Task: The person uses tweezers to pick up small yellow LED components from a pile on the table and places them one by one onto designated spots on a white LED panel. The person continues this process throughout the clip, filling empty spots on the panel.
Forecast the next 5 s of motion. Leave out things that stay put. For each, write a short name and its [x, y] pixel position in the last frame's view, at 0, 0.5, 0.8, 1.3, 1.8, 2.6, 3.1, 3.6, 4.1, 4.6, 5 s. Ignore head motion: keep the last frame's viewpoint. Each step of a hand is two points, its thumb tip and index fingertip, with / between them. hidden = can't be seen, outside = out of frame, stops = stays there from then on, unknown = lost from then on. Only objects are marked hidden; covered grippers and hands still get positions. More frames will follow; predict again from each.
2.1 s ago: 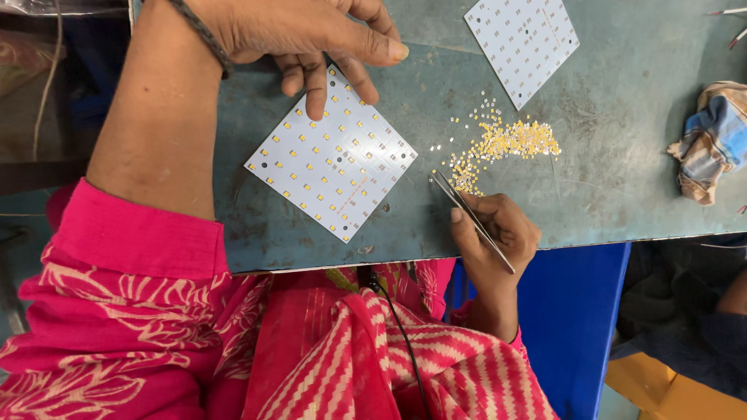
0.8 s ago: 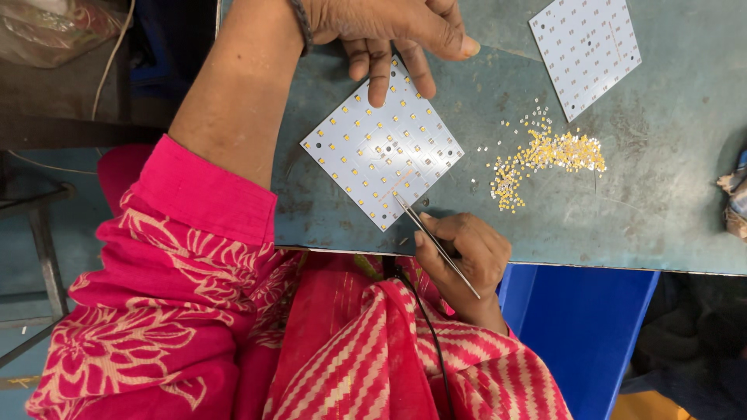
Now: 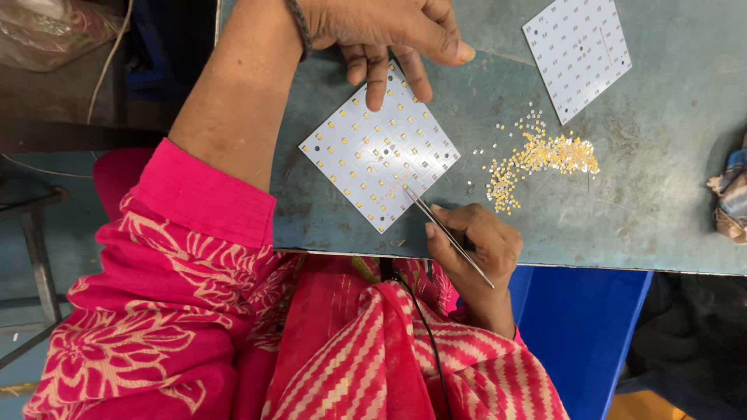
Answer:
metal tweezers: [449, 237] [521, 226] [518, 229] [474, 202] [481, 184] [466, 195] [537, 198] [537, 173] [512, 200] [466, 213] [528, 219]
white square panel with yellow LEDs: [379, 147] [379, 147] [379, 147] [379, 147] [379, 147] [379, 147] [377, 149] [369, 163] stops
left hand: [461, 58]/[440, 49] [462, 55]/[446, 45] [461, 55]/[442, 46] [464, 47]/[443, 37] [465, 48]/[444, 45] [462, 51]/[440, 51] [472, 62]/[447, 70] [480, 110]/[449, 103] [480, 111]/[448, 102] [478, 115]/[448, 101] [470, 111]/[443, 100]
right hand: [429, 222]/[445, 221] [510, 206]/[518, 205] [503, 207]/[512, 208] [456, 192]/[464, 184] [460, 173]/[465, 164] [444, 182]/[454, 174] [518, 174]/[526, 169] [523, 154]/[532, 149] [496, 180]/[504, 177] [449, 195]/[460, 192] [514, 191]/[519, 192]

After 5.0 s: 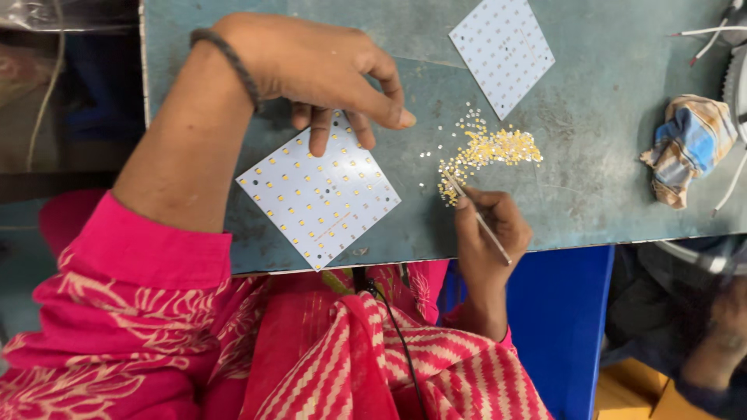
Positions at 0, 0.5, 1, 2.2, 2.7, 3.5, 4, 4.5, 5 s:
metal tweezers: [479, 219] [477, 217] [480, 215] [429, 232] [472, 211] [430, 247] [437, 243] [461, 237] [467, 233]
left hand: [404, 130]/[382, 117] [408, 124]/[386, 115] [406, 128]/[384, 115] [395, 127]/[379, 117] [399, 125]/[378, 113] [399, 120]/[380, 116] [395, 119]/[380, 112] stops
right hand: [463, 195]/[468, 194] [464, 194]/[470, 192] [464, 195]/[472, 188] [414, 218]/[426, 214] [457, 195]/[465, 188] [412, 232]/[422, 231] [419, 228]/[430, 225] [447, 221]/[458, 218] [453, 216]/[461, 215]

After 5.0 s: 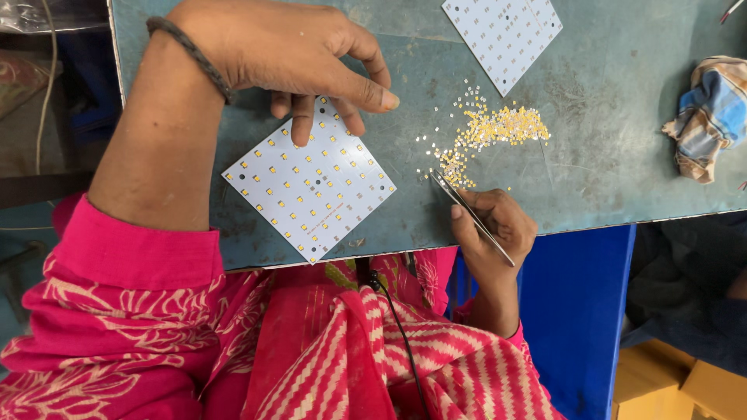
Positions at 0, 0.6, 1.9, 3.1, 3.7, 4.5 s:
metal tweezers: [474, 220] [471, 218] [467, 224] [468, 221] [417, 237] [470, 228]
tiny yellow LED chip: hidden hidden [428, 175] [427, 173] [373, 190] hidden
right hand: [459, 203]/[467, 202] [458, 201]/[468, 205] [452, 209]/[463, 205] [454, 204]/[463, 209] [399, 220]/[412, 220] [452, 211]/[464, 211]

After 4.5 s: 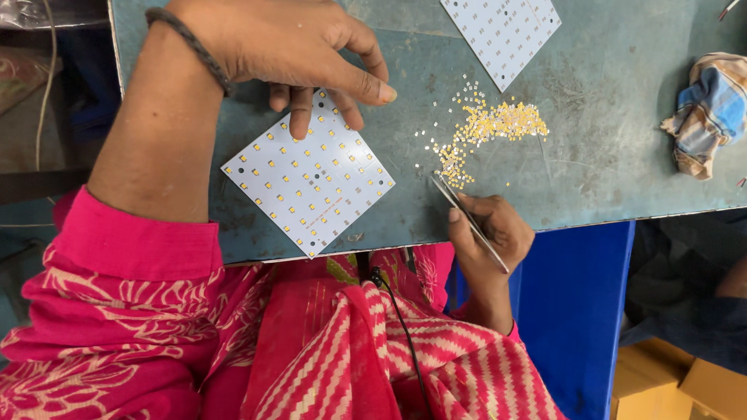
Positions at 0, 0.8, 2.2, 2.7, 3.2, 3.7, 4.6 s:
metal tweezers: [472, 224] [465, 230] [434, 235] [530, 235] [532, 232] [396, 244] [475, 226]
tiny yellow LED chip: [508, 183] [508, 183] [508, 183] [508, 183] [512, 181] [348, 197] hidden
left hand: [381, 99]/[376, 86] [385, 99]/[373, 82] [394, 102]/[384, 85] [382, 98]/[369, 86] [387, 102]/[373, 84] [382, 87]/[366, 73] [372, 92]/[363, 76]
right hand: [454, 206]/[466, 207] [449, 215]/[465, 219] [417, 218]/[426, 214] [521, 218]/[527, 219] [523, 211]/[530, 222] [377, 224]/[392, 229] [460, 200]/[471, 202]

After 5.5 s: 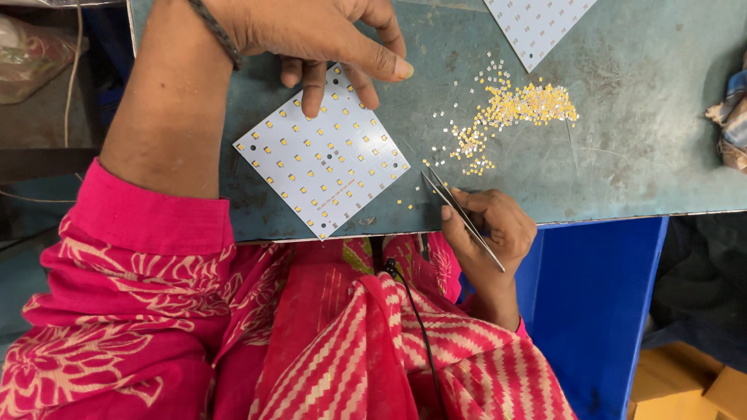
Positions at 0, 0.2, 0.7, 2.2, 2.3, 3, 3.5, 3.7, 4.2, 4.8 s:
metal tweezers: [463, 219] [463, 223] [468, 221] [480, 210] [468, 211] [468, 216] [414, 240] [414, 240] [438, 243] [446, 242]
tiny yellow LED chip: hidden hidden hidden hidden [426, 159] [428, 163] [371, 188] stops
right hand: [445, 203]/[465, 208] [445, 203]/[462, 207] [448, 205]/[465, 207] [459, 188]/[470, 188] [453, 190]/[468, 193] [448, 195]/[462, 204] [396, 219]/[409, 223] [397, 223]/[410, 223] [418, 222]/[437, 228] [429, 222]/[445, 227]

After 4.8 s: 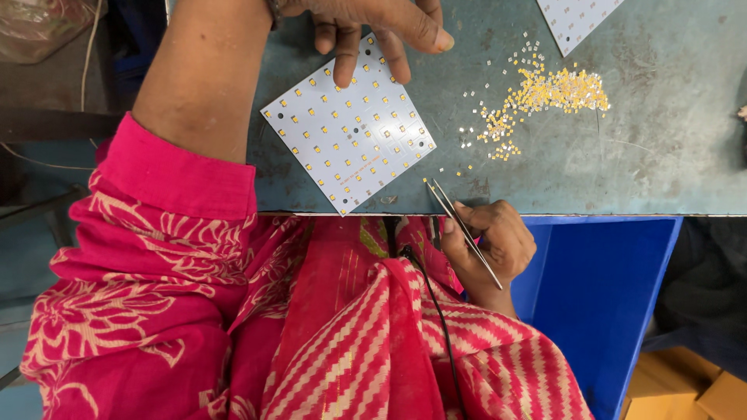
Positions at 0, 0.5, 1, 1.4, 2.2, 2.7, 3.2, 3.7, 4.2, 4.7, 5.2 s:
metal tweezers: [466, 234] [461, 237] [422, 240] [416, 240] [466, 244] [463, 243] [405, 245] [459, 233] [507, 220] stops
tiny yellow LED chip: [425, 180] [425, 180] [385, 184] [378, 185] hidden hidden hidden hidden hidden hidden hidden
tiny yellow LED chip: [433, 191] [433, 191] [433, 191] [433, 191] [433, 191] [426, 191] [361, 192] hidden hidden hidden hidden
left hand: [447, 56]/[425, 34] [445, 53]/[422, 37] [449, 53]/[425, 40] [448, 54]/[421, 44] [439, 54]/[418, 38] [443, 51]/[424, 31] [443, 46]/[418, 28] [433, 52]/[414, 30] [431, 47]/[409, 28] [432, 50]/[410, 29] [434, 53]/[417, 36]
right hand: [450, 213]/[466, 218] [441, 217]/[460, 221] [402, 220]/[418, 225] [397, 220]/[414, 225] [449, 226]/[466, 231] [444, 224]/[458, 230] [382, 220]/[399, 229] [441, 210]/[456, 213] [495, 197]/[507, 205] stops

